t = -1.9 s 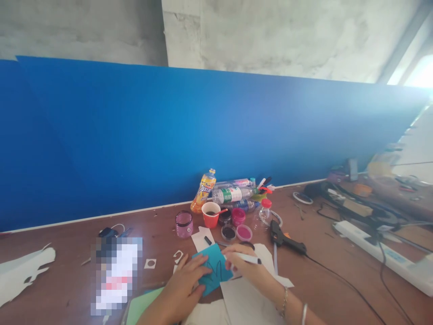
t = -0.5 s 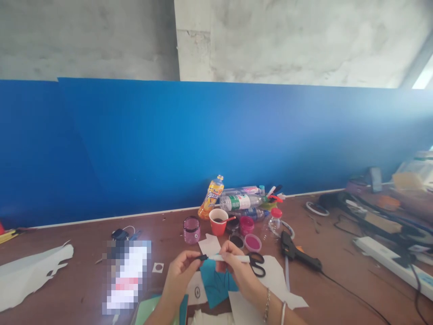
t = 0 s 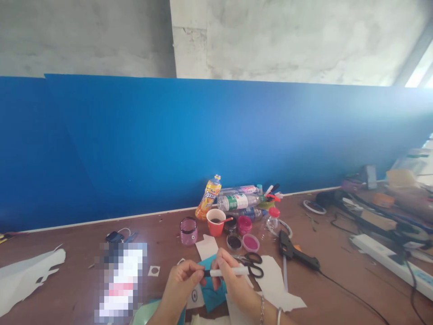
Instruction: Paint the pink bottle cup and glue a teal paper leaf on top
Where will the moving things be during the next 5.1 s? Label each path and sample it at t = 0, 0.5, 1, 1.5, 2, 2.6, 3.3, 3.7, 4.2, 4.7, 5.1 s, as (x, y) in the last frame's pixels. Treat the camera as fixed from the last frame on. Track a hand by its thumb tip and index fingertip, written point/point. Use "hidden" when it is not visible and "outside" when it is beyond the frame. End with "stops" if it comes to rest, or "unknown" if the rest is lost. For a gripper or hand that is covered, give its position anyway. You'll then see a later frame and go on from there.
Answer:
teal paper with leaf drawing: (212, 289) (212, 289) (207, 266) (202, 262) (197, 256) (181, 244) (191, 253) (191, 251) stops
white marker pen: (229, 272) (233, 252) (228, 252) (210, 274) stops
black marker cap: (207, 273) (212, 248) hidden hidden hidden (199, 261) hidden hidden hidden hidden hidden
black-handled scissors: (250, 263) (250, 263) (250, 263) (250, 263) (243, 261) (245, 266) (222, 277) stops
left hand: (203, 268)/(202, 277) (198, 267)/(195, 256) (189, 264)/(189, 267) (186, 255)/(181, 257) (181, 252)/(176, 254) (169, 249)/(164, 253) (182, 249)/(176, 247) (196, 256)/(194, 254) stops
right hand: (216, 257)/(217, 274) (221, 247)/(223, 253) (228, 257)/(216, 249) (254, 258)/(249, 260) (259, 263)/(250, 259) (248, 275)/(236, 262) (220, 284)/(219, 274) (218, 286)/(217, 272) (218, 288)/(216, 274) stops

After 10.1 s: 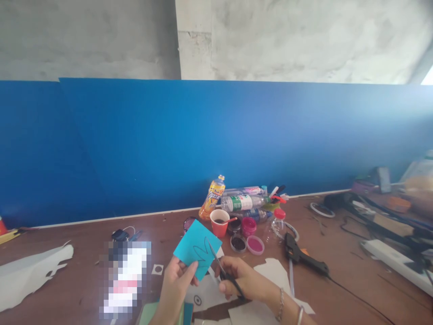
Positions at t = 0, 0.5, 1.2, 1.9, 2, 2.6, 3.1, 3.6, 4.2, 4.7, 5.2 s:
left hand: (200, 259)/(198, 255) (199, 258)/(197, 255) (199, 259)/(199, 257) (200, 260)/(199, 259) (200, 260)/(199, 259) (200, 260)/(200, 263) (200, 261)/(200, 264) (201, 261)/(202, 266) (202, 262)/(203, 272) (203, 263)/(203, 274) (205, 264)/(204, 277)

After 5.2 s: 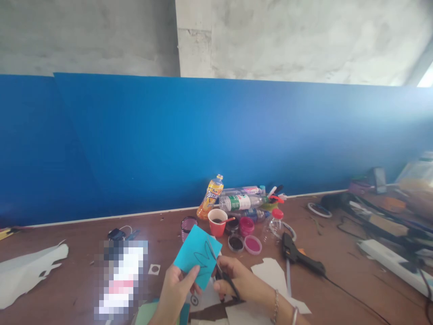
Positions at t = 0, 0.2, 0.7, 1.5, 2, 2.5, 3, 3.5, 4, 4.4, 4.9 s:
left hand: (202, 263)/(201, 276) (202, 263)/(201, 272) (203, 262)/(201, 281) (203, 263)/(201, 278) (203, 264)/(201, 277) (201, 263)/(201, 274) (202, 263)/(201, 276) (204, 264)/(202, 280) (203, 263)/(202, 275) (198, 261)/(197, 261) (195, 256)/(191, 248)

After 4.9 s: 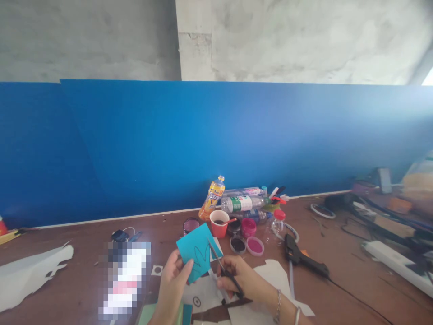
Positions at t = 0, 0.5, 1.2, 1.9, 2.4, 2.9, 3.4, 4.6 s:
teal paper with leaf drawing: (198, 252) (196, 251) (198, 243) (200, 251) (200, 251) (201, 244) (201, 243) (202, 247)
black-handled scissors: (224, 271) (223, 272) (223, 271) (223, 272) (223, 272) (222, 274) (222, 275) (223, 280)
left hand: (197, 257)/(193, 249) (194, 257)/(190, 244) (193, 260)/(188, 256) (206, 267)/(203, 264) (207, 267)/(205, 264) (196, 257)/(193, 252) (195, 257)/(192, 253) (191, 253)/(189, 254)
right hand: (216, 286)/(218, 278) (215, 287)/(218, 280) (215, 289)/(217, 281) (215, 289)/(218, 278) (216, 287)/(218, 279) (215, 293)/(216, 285) (215, 293)/(216, 286) (219, 300)/(219, 294)

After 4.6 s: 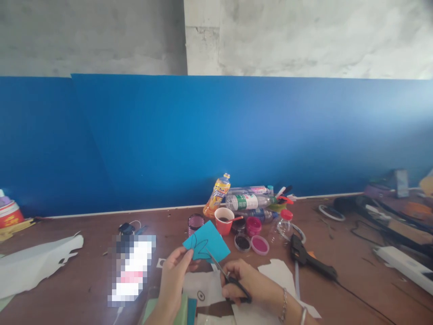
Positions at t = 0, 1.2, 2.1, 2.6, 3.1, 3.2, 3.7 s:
left hand: (195, 248)/(193, 249) (205, 259)/(203, 250) stops

